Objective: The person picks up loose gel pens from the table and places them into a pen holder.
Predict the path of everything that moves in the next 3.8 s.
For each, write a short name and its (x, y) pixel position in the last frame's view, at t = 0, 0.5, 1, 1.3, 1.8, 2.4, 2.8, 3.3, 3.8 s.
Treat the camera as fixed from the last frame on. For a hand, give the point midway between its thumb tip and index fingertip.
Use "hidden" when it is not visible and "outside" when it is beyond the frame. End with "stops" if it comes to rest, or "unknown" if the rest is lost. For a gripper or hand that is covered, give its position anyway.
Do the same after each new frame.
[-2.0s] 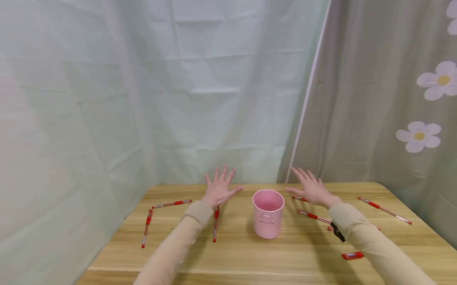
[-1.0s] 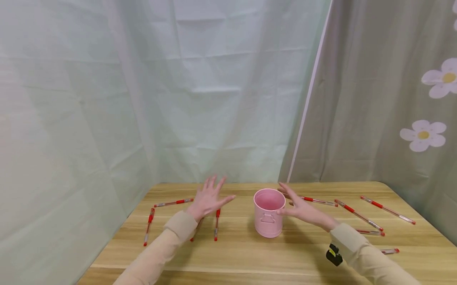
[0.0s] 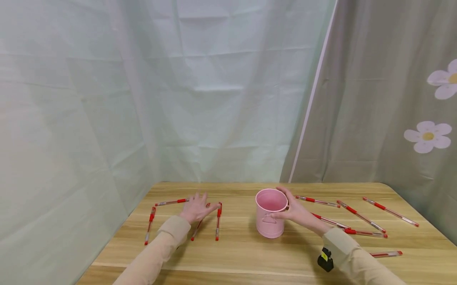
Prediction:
red gel pen: (200, 224) (200, 224) (200, 224) (197, 221) (192, 217) (187, 212) (187, 208) (189, 205) (208, 193)
left hand: (204, 200) (204, 202) (200, 204) (200, 207) (201, 210) (200, 205) (199, 201) (202, 194) (211, 183)

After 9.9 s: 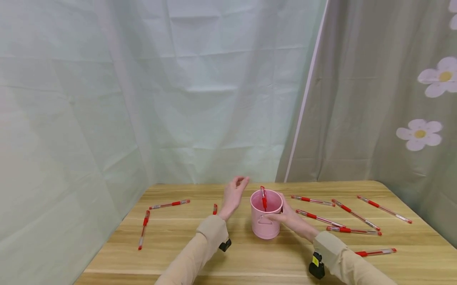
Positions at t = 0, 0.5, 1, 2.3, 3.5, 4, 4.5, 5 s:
red gel pen: (215, 211) (215, 211) (215, 211) (214, 228) (201, 220) (199, 216) (197, 211) (195, 211)
left hand: (240, 178) (219, 176) (212, 187) (209, 208) (212, 207) (209, 203) (207, 200) (205, 198)

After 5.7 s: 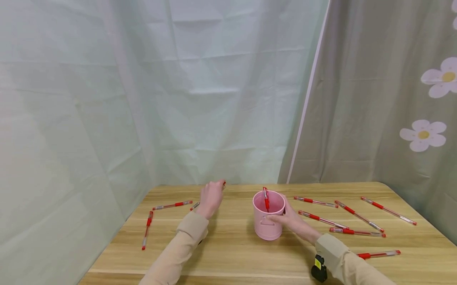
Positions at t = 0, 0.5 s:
red gel pen: (205, 199) (217, 189)
left hand: (215, 187) (225, 179)

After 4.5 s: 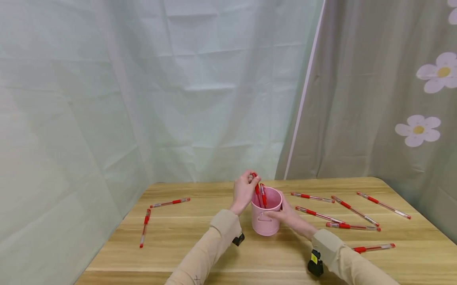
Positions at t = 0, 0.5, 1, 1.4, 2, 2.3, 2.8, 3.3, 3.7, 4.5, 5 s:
left hand: (251, 178) (252, 182) (254, 185) (254, 186) (248, 178) (240, 174) (226, 171) (216, 177) (206, 185) (185, 196) (180, 200)

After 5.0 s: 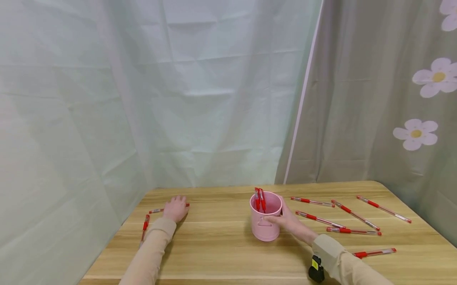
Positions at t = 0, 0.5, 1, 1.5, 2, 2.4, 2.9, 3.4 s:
red gel pen: (164, 210) (166, 209) (169, 209) (179, 201) (183, 200) (187, 197) (195, 195) (206, 188)
left hand: (179, 205) (179, 206) (180, 207) (184, 199) (191, 196) (194, 194) (199, 190) (207, 182)

